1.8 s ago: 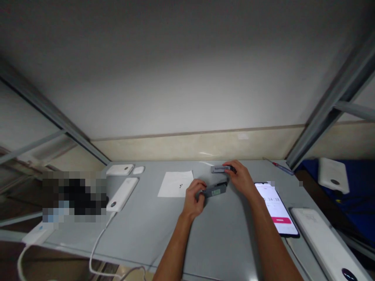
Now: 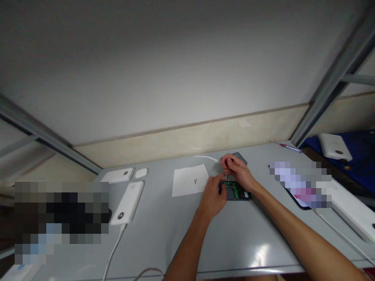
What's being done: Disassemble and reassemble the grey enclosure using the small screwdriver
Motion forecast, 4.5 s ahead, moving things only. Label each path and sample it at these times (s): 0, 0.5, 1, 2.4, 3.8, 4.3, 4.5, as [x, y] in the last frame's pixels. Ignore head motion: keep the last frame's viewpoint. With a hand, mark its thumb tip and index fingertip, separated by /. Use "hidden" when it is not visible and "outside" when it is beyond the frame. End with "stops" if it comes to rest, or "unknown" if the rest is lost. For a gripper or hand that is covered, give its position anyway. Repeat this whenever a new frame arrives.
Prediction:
grey enclosure base tray: [236, 194] [236, 194] [235, 194] [239, 206] [231, 206] stops
green circuit board: [237, 190] [237, 191] [237, 191] [242, 204] [233, 204] stops
small red-handled screwdriver: [227, 169] [226, 171] [228, 169] [242, 181] [248, 181] [248, 181] [243, 183]
left hand: [222, 186]/[227, 176] [223, 186]/[229, 181] [222, 186]/[229, 183] [229, 188]/[237, 187] [231, 186]/[240, 187] [231, 187]/[243, 190] [231, 187]/[241, 192]
right hand: [226, 158]/[224, 166] [227, 158]/[228, 167] [228, 158]/[230, 167] [238, 176]/[238, 176] [249, 176]/[249, 181] [250, 176]/[249, 179] [243, 180]/[244, 184]

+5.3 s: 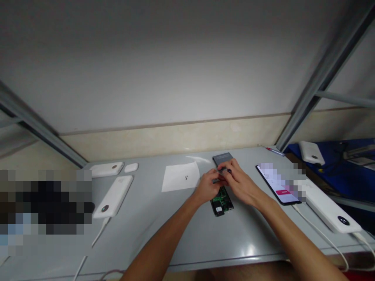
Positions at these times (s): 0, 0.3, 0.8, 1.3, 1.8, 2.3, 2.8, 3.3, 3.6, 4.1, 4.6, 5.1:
small red-handled screwdriver: [224, 173] [226, 173] [227, 171] [228, 173] [226, 173] [226, 173] [226, 173] [227, 174] [227, 174] [230, 172] [230, 175] [234, 174]
left hand: [224, 181]/[227, 183] [225, 183]/[225, 183] [227, 182]/[227, 180] [227, 183]/[227, 182] [226, 183]/[227, 179] [227, 183]/[229, 182] [227, 183]/[227, 180] [227, 184]/[227, 183] [226, 183]/[227, 183] [228, 183]/[225, 181] [224, 185]/[229, 185] [218, 187]/[229, 186]
right hand: [223, 170]/[219, 171] [226, 171]/[222, 174] [229, 166]/[221, 168] [228, 168]/[222, 171] [225, 172]/[221, 171] [227, 171]/[219, 168] [226, 172]/[221, 170] [226, 173]/[218, 169] [228, 171]/[222, 168] [228, 171]/[221, 167] [231, 174]/[228, 170] [237, 170]/[231, 164]

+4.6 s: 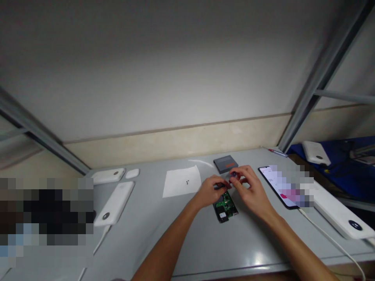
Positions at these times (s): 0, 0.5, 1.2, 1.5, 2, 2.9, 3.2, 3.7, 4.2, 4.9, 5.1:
small red-handled screwdriver: [231, 178] [235, 177] [244, 172] [248, 170] [245, 174] [231, 186] stops
left hand: [226, 189]/[231, 188] [221, 191]/[232, 190] [218, 181]/[220, 183] [175, 178]/[177, 181] [211, 183]/[214, 183] [222, 193]/[226, 197] [223, 192]/[226, 196] [222, 192]/[227, 197] [221, 193]/[229, 192] [235, 197]/[233, 196] [237, 201]/[232, 195]
right hand: [232, 177]/[229, 174] [239, 173]/[232, 167] [250, 163]/[251, 158] [255, 163]/[257, 158] [251, 164]/[250, 162] [227, 182]/[227, 185] [227, 183]/[226, 186] [230, 181]/[229, 185] [230, 184]/[226, 189] [230, 187]/[222, 189] [231, 184]/[223, 186]

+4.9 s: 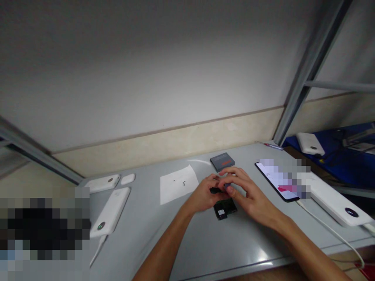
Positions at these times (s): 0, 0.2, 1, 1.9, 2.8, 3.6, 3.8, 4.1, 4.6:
left hand: [232, 195]/[230, 194] [234, 200]/[229, 194] [235, 203]/[229, 192] [232, 202]/[228, 196] [234, 205]/[225, 193] [234, 202]/[224, 191] [223, 181]/[223, 189] [224, 183]/[224, 190] [221, 189]/[223, 192]
right hand: [226, 186]/[218, 188] [227, 182]/[219, 185] [229, 181]/[220, 183] [223, 182]/[220, 187] [220, 182]/[216, 183] [220, 184]/[216, 187] [226, 179]/[223, 181] stops

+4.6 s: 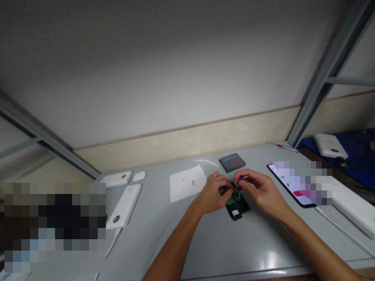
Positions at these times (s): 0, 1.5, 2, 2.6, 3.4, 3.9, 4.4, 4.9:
grey enclosure base tray: [236, 205] [237, 207] [237, 207] [232, 202] [232, 202] [229, 197] [229, 195] [235, 199]
green circuit board: [238, 204] [240, 205] [240, 207] [237, 202] [237, 202] [234, 196] [235, 191] [249, 183]
small red-handled screwdriver: [240, 183] [245, 183] [250, 177] [258, 174] hidden hidden hidden hidden
left hand: [232, 190]/[233, 193] [230, 193]/[238, 197] [240, 196]/[241, 197] [173, 176]/[175, 180] [206, 175]/[204, 183] [220, 185]/[217, 191] [216, 185]/[213, 191] [222, 190]/[216, 196]
right hand: [237, 182]/[235, 182] [240, 178]/[239, 179] [251, 169]/[251, 169] [262, 164]/[260, 161] unknown

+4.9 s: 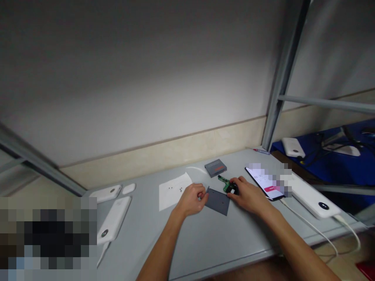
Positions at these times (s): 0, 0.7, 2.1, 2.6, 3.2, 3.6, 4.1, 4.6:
green circuit board: [229, 186] [228, 185] [223, 200] [220, 201] stops
left hand: [206, 194]/[201, 201] [203, 191]/[198, 200] [204, 196]/[207, 198] [203, 196]/[207, 195] [205, 195]/[208, 196] [206, 197]/[209, 196] [190, 183]/[196, 180] [166, 189]/[171, 189]
right hand: [230, 193]/[230, 184] [230, 194]/[228, 179] [229, 210]/[221, 197] [226, 213]/[217, 200] [223, 214]/[215, 200] [225, 215]/[217, 199] [224, 214]/[217, 197] [233, 176]/[230, 169]

